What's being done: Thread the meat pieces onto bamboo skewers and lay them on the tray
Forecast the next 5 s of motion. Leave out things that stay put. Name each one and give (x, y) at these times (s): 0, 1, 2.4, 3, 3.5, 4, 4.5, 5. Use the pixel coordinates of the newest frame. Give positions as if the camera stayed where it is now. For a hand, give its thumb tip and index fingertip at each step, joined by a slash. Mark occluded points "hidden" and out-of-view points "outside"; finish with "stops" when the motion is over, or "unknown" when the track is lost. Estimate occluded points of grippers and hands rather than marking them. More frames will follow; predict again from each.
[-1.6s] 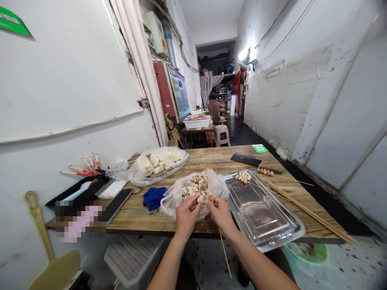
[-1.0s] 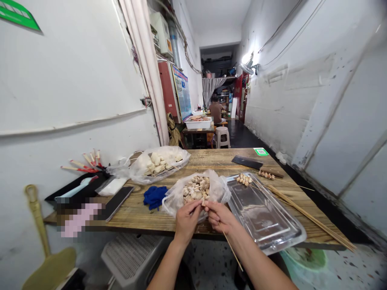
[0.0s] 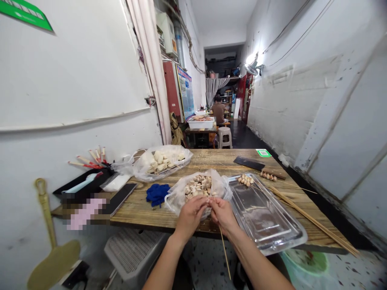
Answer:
bamboo skewer: (221, 237) (219, 232) (221, 228) (225, 245) (230, 247) (228, 245) (228, 250) (227, 249)
pale meat piece: (209, 202) (204, 200) (207, 196) (204, 211) (206, 211) (208, 206) (205, 213) (204, 213)
left hand: (206, 206)/(207, 197) (202, 201)/(204, 199) (196, 192)/(194, 190) (198, 191)/(198, 190) (201, 195)/(201, 189) (206, 198)/(206, 191) (198, 192)/(199, 191) (197, 190)/(197, 191)
right hand: (209, 199)/(207, 203) (207, 200)/(207, 209) (209, 197)/(206, 206) (206, 207)/(202, 213) (207, 210)/(203, 216) (209, 210)/(205, 216) (208, 212)/(203, 219) (206, 213)/(201, 220)

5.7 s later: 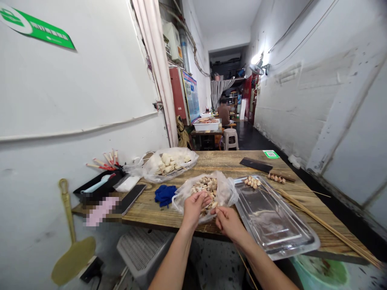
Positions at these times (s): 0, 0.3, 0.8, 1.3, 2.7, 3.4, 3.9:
bamboo skewer: (236, 246) (232, 249) (232, 248) (233, 250) (232, 252) (236, 245) (246, 252)
pale meat piece: (213, 210) (210, 214) (211, 214) (211, 214) (213, 209) (223, 202) (232, 207)
left hand: (207, 195)/(207, 192) (204, 195)/(205, 191) (204, 195)/(205, 192) (205, 196)/(205, 191) (208, 197)/(208, 196) (197, 193)/(197, 189) (204, 209)/(205, 212)
right hand: (214, 210)/(210, 215) (211, 213)/(207, 220) (212, 213)/(208, 218) (213, 213)/(208, 219) (213, 213)/(211, 222) (224, 206)/(219, 209) (231, 212)/(226, 216)

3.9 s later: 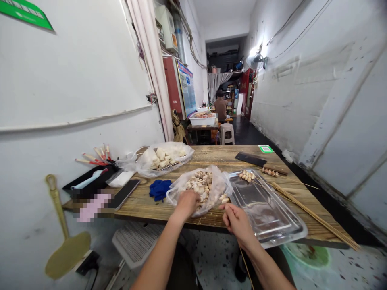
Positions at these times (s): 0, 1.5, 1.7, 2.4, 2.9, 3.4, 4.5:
bamboo skewer: (238, 242) (218, 217) (218, 216) (218, 208) (219, 209) (214, 207) (217, 208)
left hand: (198, 203)/(199, 206) (195, 189)/(197, 192) (195, 189)/(198, 192) (197, 186)/(199, 185) (199, 187)/(200, 186) (197, 188)/(198, 186) (201, 187)/(201, 185)
right hand: (224, 205)/(219, 209) (200, 191)/(201, 197) (199, 191)/(201, 196) (201, 186)/(200, 195) (204, 186)/(204, 194) (200, 186)/(198, 186) (202, 181)/(204, 190)

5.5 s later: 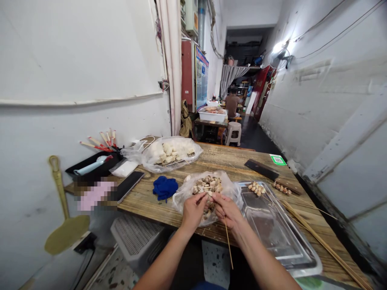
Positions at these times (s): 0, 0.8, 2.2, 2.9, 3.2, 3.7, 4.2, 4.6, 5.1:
bamboo skewer: (227, 230) (224, 228) (229, 231) (228, 230) (227, 231) (227, 228) (227, 228) (228, 228) (234, 248)
pale meat piece: (210, 194) (208, 194) (211, 195) (212, 196) (211, 197) (211, 196) (211, 195) (212, 197) (211, 208)
right hand: (214, 195)/(213, 198) (211, 194)/(209, 193) (214, 195)/(214, 199) (214, 195)/(214, 202) (213, 196)/(211, 198) (213, 195)/(211, 196) (214, 194)/(212, 196) (213, 194)/(212, 197) (218, 207)/(213, 213)

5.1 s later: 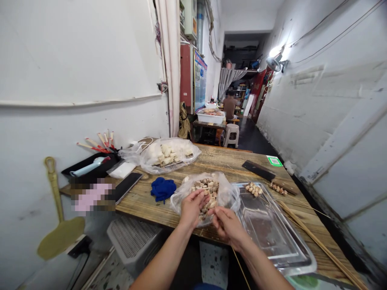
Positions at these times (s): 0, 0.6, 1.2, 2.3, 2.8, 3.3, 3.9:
bamboo skewer: (232, 247) (233, 247) (234, 247) (239, 247) (239, 248) (239, 243) (246, 243)
pale meat piece: (211, 211) (215, 208) (217, 208) (220, 208) (220, 208) (220, 201) (229, 200)
pale meat piece: (209, 208) (213, 205) (215, 205) (218, 205) (219, 205) (218, 197) (228, 196)
left hand: (205, 193)/(204, 190) (208, 193)/(208, 192) (209, 192)/(208, 189) (212, 193)/(211, 192) (213, 194)/(213, 194) (212, 191)/(213, 190) (201, 191)/(201, 188)
right hand: (216, 207)/(211, 213) (218, 211)/(214, 219) (219, 211)/(215, 218) (222, 211)/(218, 218) (222, 210)/(220, 219) (222, 204)/(220, 212) (232, 203)/(226, 210)

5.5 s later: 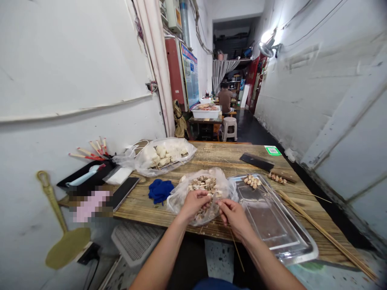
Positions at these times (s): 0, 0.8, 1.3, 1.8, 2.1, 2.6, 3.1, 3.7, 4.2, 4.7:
bamboo skewer: (231, 232) (222, 228) (223, 226) (222, 228) (225, 225) (225, 222) (225, 222) (225, 222) (224, 225) (224, 226)
pale meat piece: (210, 196) (204, 197) (203, 197) (202, 200) (205, 196) (207, 194) (207, 195) (205, 195) (203, 198) (204, 198)
left hand: (211, 198)/(211, 198) (204, 195)/(204, 195) (201, 194)/(200, 196) (201, 194)/(202, 199) (202, 194)/(203, 192) (206, 197)/(207, 192) (206, 198)/(207, 193) (203, 197)/(202, 192) (202, 199)/(202, 198) (201, 198)/(202, 197)
right hand: (218, 202)/(216, 205) (207, 200)/(206, 207) (207, 195)/(211, 203) (205, 202)/(206, 210) (208, 196)/(208, 202) (208, 194)/(208, 199) (210, 193)/(209, 200) (209, 194)/(211, 202) (206, 197)/(209, 206) (206, 198)/(208, 206)

